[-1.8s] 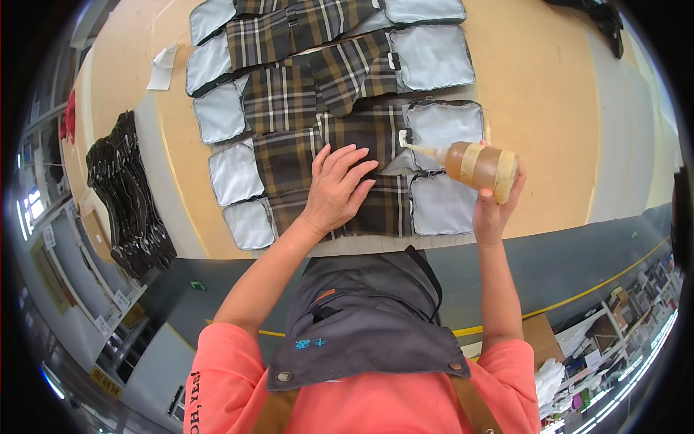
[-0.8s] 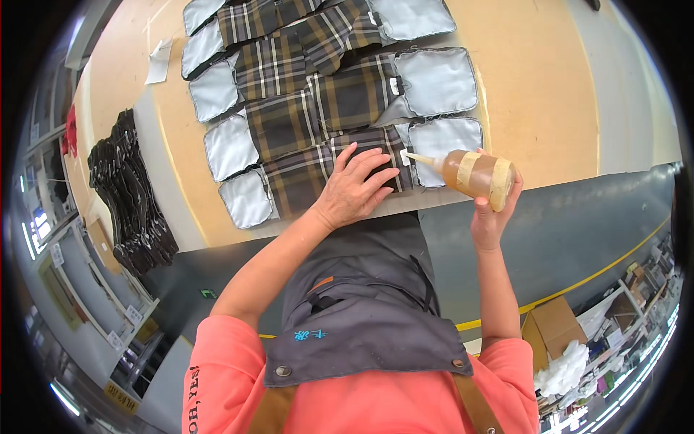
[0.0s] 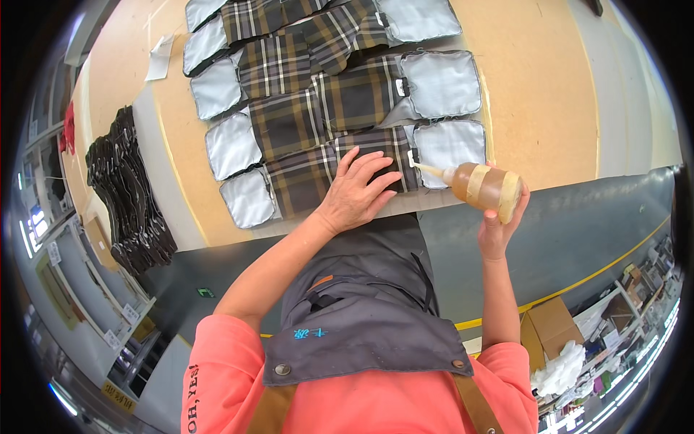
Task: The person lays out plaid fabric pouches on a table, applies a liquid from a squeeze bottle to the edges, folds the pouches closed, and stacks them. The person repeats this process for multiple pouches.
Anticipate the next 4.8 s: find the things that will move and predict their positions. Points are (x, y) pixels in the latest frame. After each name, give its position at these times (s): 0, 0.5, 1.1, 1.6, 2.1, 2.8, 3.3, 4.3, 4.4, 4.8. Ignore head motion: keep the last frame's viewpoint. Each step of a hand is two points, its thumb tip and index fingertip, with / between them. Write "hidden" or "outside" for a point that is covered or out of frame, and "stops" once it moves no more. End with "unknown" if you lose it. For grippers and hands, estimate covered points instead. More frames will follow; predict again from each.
squeeze bottle of amber liquid: (483, 187) (521, 158) (319, 159) (312, 174) (319, 156) (305, 68) (296, 101) outside outside (280, 27)
plaid zippered fabric pouch: (310, 50) (310, 50) (310, 50) (310, 50) (310, 50) (310, 50) (310, 50) (289, 47) stops
left hand: (389, 194)/(398, 175) (347, 204)/(347, 185) (350, 206)/(326, 179) (354, 210)/(336, 189) (360, 215)/(342, 190) (339, 131)/(304, 111) (348, 138)/(318, 116) (299, 69)/(264, 60) (314, 70)/(278, 58) (331, 74)/(297, 61)
right hand: (490, 213)/(513, 171) (547, 173)/(517, 141) (323, 180)/(344, 117) (314, 201)/(329, 132) (333, 146)/(328, 127) (308, 64)/(323, 37) (299, 124)/(312, 59) outside outside (275, 31)/outside

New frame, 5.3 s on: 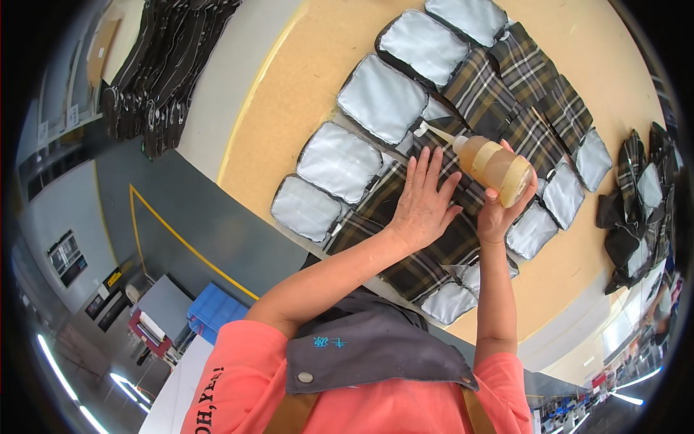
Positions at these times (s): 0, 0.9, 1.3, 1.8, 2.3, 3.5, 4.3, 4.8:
squeeze bottle of amber liquid: (492, 165) (596, 141) (541, 106) (537, 102) (562, 110) (569, 79) (614, 131) (544, 325)
left hand: (458, 209)/(456, 173) (496, 130)/(492, 87) (492, 159)/(494, 117) stops
right hand: (487, 192)/(525, 158) (612, 179)/(597, 142) (546, 132)/(559, 119) (538, 129)/(555, 114) (586, 146)/(563, 112) (572, 94)/(580, 91) (624, 167)/(607, 134) (552, 316)/(552, 317)

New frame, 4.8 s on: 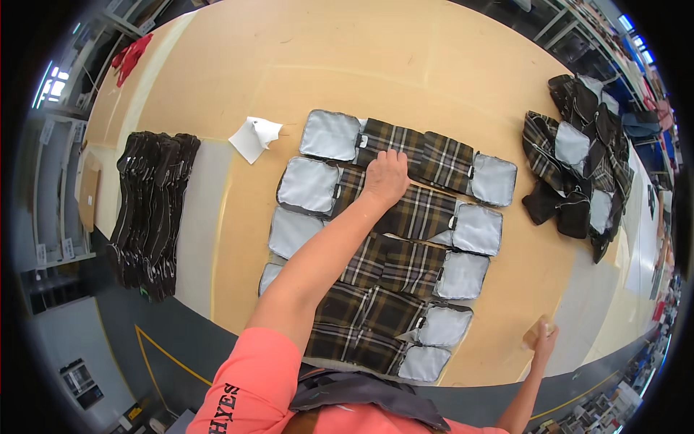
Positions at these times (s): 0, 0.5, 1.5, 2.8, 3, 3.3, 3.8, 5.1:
plaid zippered fabric pouch: (418, 154) (388, 148) (411, 157) stops
plaid zippered fabric pouch: (399, 206) (399, 206) (368, 198) (392, 206) stops
plaid zippered fabric pouch: (388, 264) (388, 264) (388, 264) (384, 261) (380, 261) (364, 254) (363, 256) (380, 261)
left hand: (404, 176)/(399, 163) (293, 135)/(294, 131) (268, 174)/(265, 162) (366, 264)/(369, 252) (316, 248)/(315, 237) (264, 240)/(255, 225) (332, 253)/(322, 229) (279, 263)/(282, 260)
right hand: (545, 321)/(549, 320) (491, 231)/(501, 215) (522, 216)/(523, 214) (393, 286)/(396, 265) (403, 276)/(400, 268) (391, 278)/(400, 270) (437, 266)/(442, 263) (467, 309)/(465, 301)

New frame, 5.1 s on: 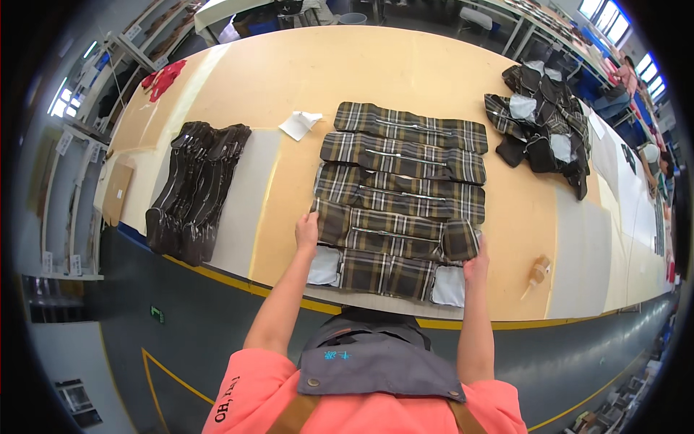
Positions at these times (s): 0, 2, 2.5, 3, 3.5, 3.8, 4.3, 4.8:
plaid zippered fabric pouch: (412, 127) (412, 127) (412, 127) (412, 127) (412, 127) (412, 127) (409, 131) (421, 112)
left hand: (320, 213)/(320, 215) (321, 247)/(310, 232) (366, 230)/(353, 201) (358, 202)/(344, 176) (359, 168)/(346, 148) (375, 147)/(365, 124) (347, 123)/(331, 109) (338, 104)/(331, 105)
right hand: (479, 239)/(475, 236) (459, 266)/(468, 256) (432, 241)/(450, 220) (440, 213)/(455, 194) (446, 183)/(459, 167) (441, 148)/(455, 131) (474, 138)/(487, 132) (509, 135)/(508, 135)

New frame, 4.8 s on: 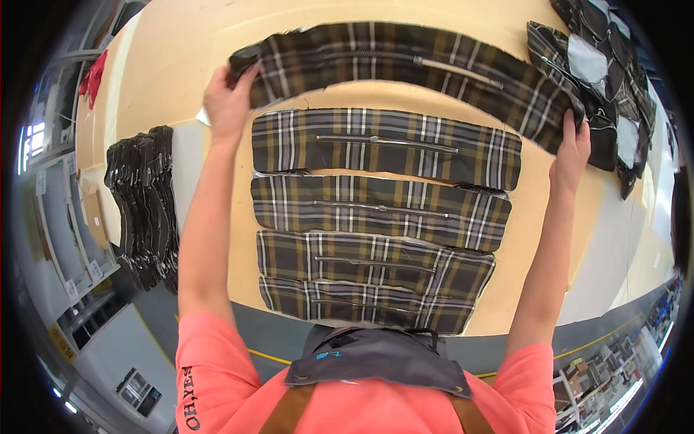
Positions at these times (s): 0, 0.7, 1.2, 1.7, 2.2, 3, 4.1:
plaid zippered fabric pouch: (412, 60) (387, 136) (380, 205) (379, 264) (382, 285) (382, 340) (335, 381)
plaid zippered fabric pouch: (386, 144) (377, 162) hidden hidden hidden hidden hidden
plaid zippered fabric pouch: (380, 209) (380, 209) (373, 227) hidden hidden hidden hidden
left hand: (259, 66)/(250, 69) (257, 133)/(255, 128) (274, 187)/(264, 177) (264, 244)/(261, 232) (239, 254)/(237, 238) (372, 367)/(369, 343) (339, 388)/(316, 379)
right hand: (568, 115)/(563, 110) (557, 167)/(552, 158) (509, 216)/(510, 206) (481, 276)/(492, 262) (492, 300)/(495, 286) (447, 348)/(486, 308) outside

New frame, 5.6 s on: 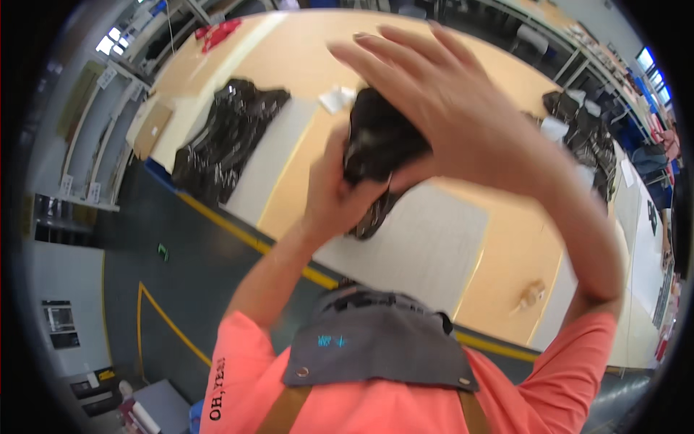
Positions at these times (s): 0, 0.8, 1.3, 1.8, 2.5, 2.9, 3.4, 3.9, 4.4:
plaid zippered fabric pouch: (382, 141) (397, 91) (482, 169) (335, 139) (251, 156) (249, 163) (246, 133) stops
left hand: (380, 169)/(366, 123) (371, 240)/(318, 194) (354, 232)/(315, 189) (254, 237)/(252, 224) (207, 203)/(212, 205) (203, 213)/(200, 216) (199, 93)/(207, 109) (518, 174)/(517, 191) (425, 186)/(422, 170)
right hand: (401, 147)/(352, 50) (575, 246)/(591, 212) unknown

